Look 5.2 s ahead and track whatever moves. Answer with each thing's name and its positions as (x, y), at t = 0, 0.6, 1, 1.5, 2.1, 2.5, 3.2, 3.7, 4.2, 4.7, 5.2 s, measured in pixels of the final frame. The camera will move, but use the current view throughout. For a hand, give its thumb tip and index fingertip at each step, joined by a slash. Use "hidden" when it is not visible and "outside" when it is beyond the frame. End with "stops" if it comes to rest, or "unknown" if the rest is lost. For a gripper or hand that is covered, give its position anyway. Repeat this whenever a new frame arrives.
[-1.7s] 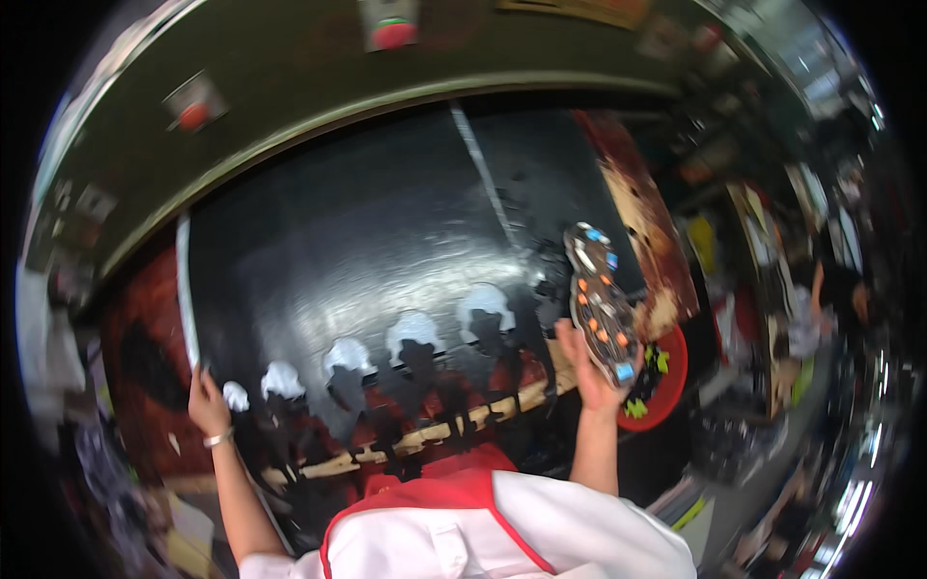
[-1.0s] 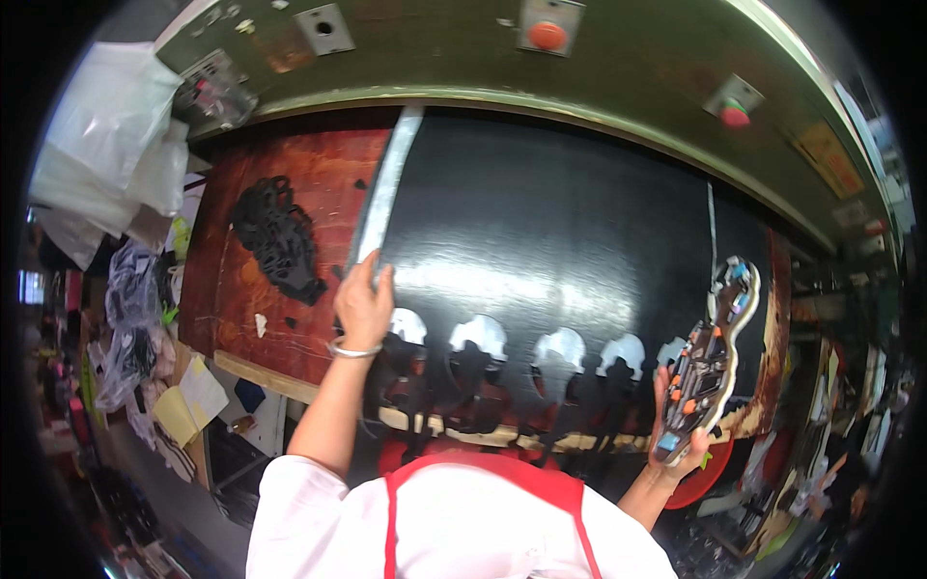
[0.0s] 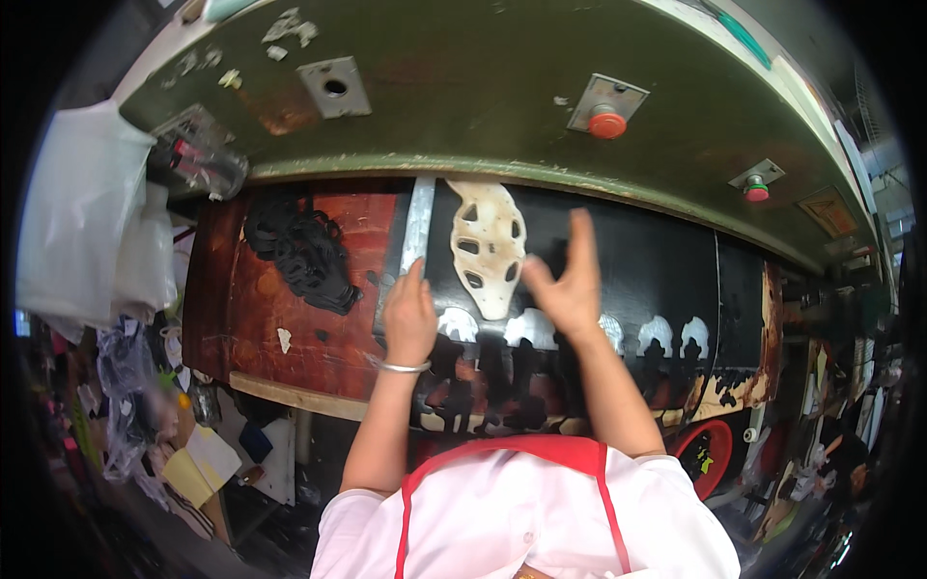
cream sole-shaped cutting die: (487, 239) (487, 239) (487, 239) (487, 239) (487, 239) (487, 239) (487, 239) (487, 239) (480, 287) (574, 297) (573, 221)
glossy black sheet with cutouts: (565, 275) (551, 249) (610, 266) (626, 260) (668, 259) (668, 259) (570, 264) (572, 298) (577, 308) (579, 328) (567, 298)
worn red-brown wooden sliding board: (500, 289) (659, 280) (659, 280) (659, 280) (659, 280) (659, 280) (568, 284) (525, 315) (510, 339) (510, 339) (524, 308)
left hand: (424, 287)/(416, 262) (415, 268)/(406, 287) (400, 270)/(391, 272) (382, 272)/(370, 269) (386, 265)/(372, 277) (383, 269)/(368, 284) (407, 297)/(400, 298) (413, 348)/(413, 343) (437, 335)/(430, 313) (437, 343)/(432, 318) (433, 277)/(432, 258)
right hand: (533, 265)/(589, 215) (708, 204)/(760, 216) (739, 359)/(740, 358) (867, 288)/(867, 283) (859, 174)/(858, 168) (863, 179)/(859, 171) (689, 302)/(705, 291) (704, 326)/(717, 314) (465, 361)/(509, 287) (557, 366)/(600, 298) (577, 264)/(624, 221)

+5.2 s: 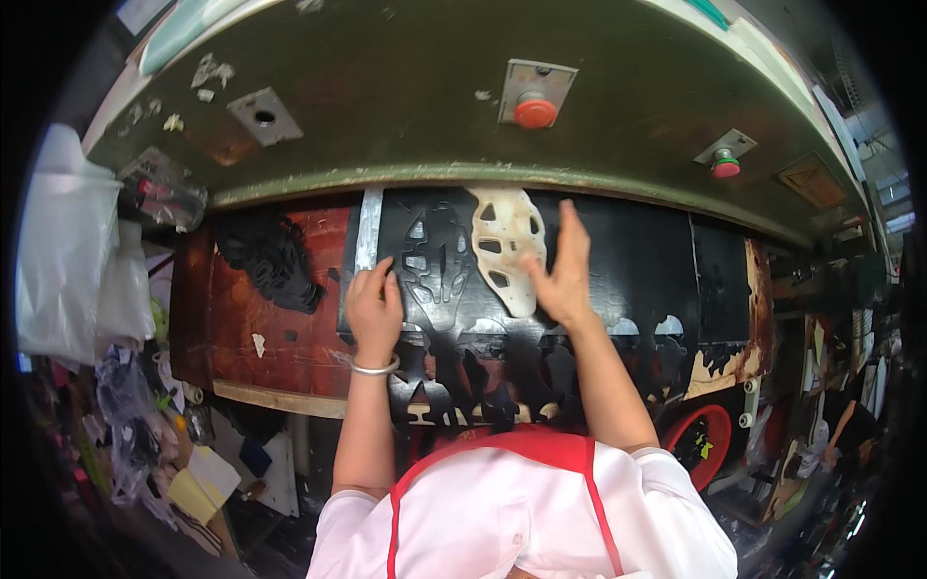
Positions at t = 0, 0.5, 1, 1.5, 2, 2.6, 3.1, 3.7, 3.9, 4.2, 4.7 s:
cream sole-shaped cutting die: (507, 239) (507, 239) (507, 239) (513, 249) (560, 268) (570, 246) (565, 201) (565, 201) (565, 201) (566, 232) (629, 288)
glossy black sheet with cutouts: (529, 289) (512, 253) (545, 236) (527, 305) (528, 305) (522, 298) (512, 264) (529, 246) (534, 251) (525, 282) (515, 315)
worn red-brown wooden sliding board: (478, 304) (482, 259) (482, 259) (438, 321) (495, 317) (496, 307) (497, 278) (515, 262) (514, 267) (511, 292) (515, 329)
left hand: (389, 280)/(386, 262) (371, 271)/(368, 283) (404, 272)/(401, 285) (410, 359)/(404, 368) (377, 412)/(382, 426) (375, 396)/(380, 413) (367, 279)/(370, 300) (363, 260)/(363, 278) (360, 293)/(365, 308) (367, 346)/(373, 363) (360, 417)/(359, 427)
right hand: (530, 255)/(577, 205) (673, 162)/(738, 179) (701, 274)/(702, 282) (537, 298)/(560, 239) (554, 342)/(593, 279) (552, 314)/(596, 262) (667, 142)/(734, 158) (681, 268)/(677, 275) (689, 298)/(689, 299) (559, 291)/(606, 230) (625, 355)/(658, 300)

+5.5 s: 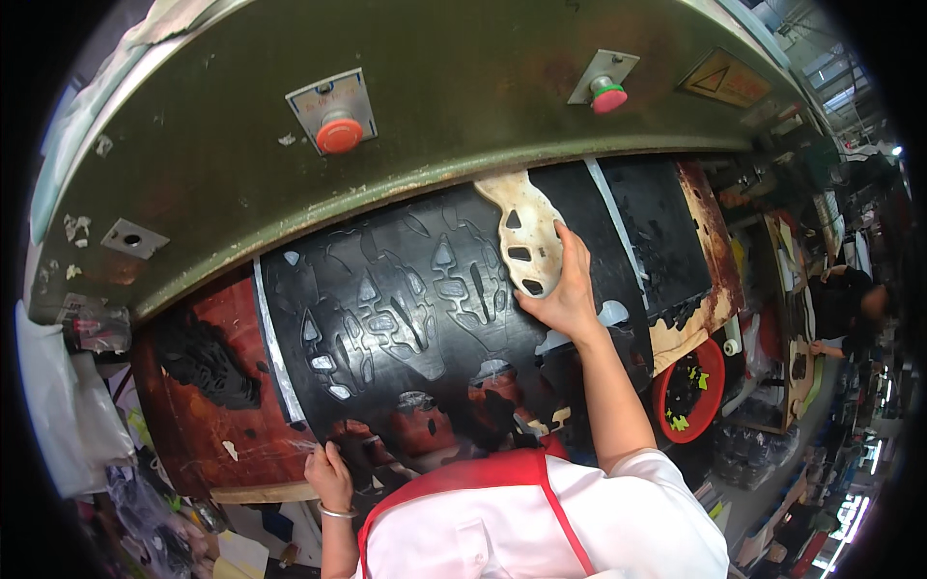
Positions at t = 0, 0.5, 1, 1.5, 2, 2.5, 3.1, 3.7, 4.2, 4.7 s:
cream sole-shaped cutting die: (527, 229) (507, 184) (507, 184) (522, 224) (623, 262) (690, 330) (593, 251) (580, 222) (558, 190) hidden
glossy black sheet with cutouts: (449, 311) (423, 271) (434, 259) (439, 300) (446, 324) (454, 321) (449, 322) (435, 304) (427, 284) (396, 280)
worn red-brown wooden sliding board: (442, 318) (430, 293) (431, 286) (437, 314) (453, 327) (453, 327) (453, 327) (459, 315) (466, 272) (505, 218)
left hand: (328, 442)/(331, 452) (283, 341)/(287, 356) (275, 335)/(281, 350) (291, 405)/(306, 419) (323, 473)/(328, 479) (317, 468)/(325, 474) (318, 462)/(328, 471) (296, 421)/(305, 429) (271, 364)/(279, 378) (251, 310)/(258, 330)
right hand: (521, 291)/(560, 224) (546, 105)/(634, 96) (598, 214)/(599, 230) (531, 284)/(564, 218) (629, 321)/(648, 271) (711, 350)/(683, 321) (579, 321)/(602, 276) (578, 288)/(617, 249) (541, 223)/(591, 184) (512, 127)/(610, 101)

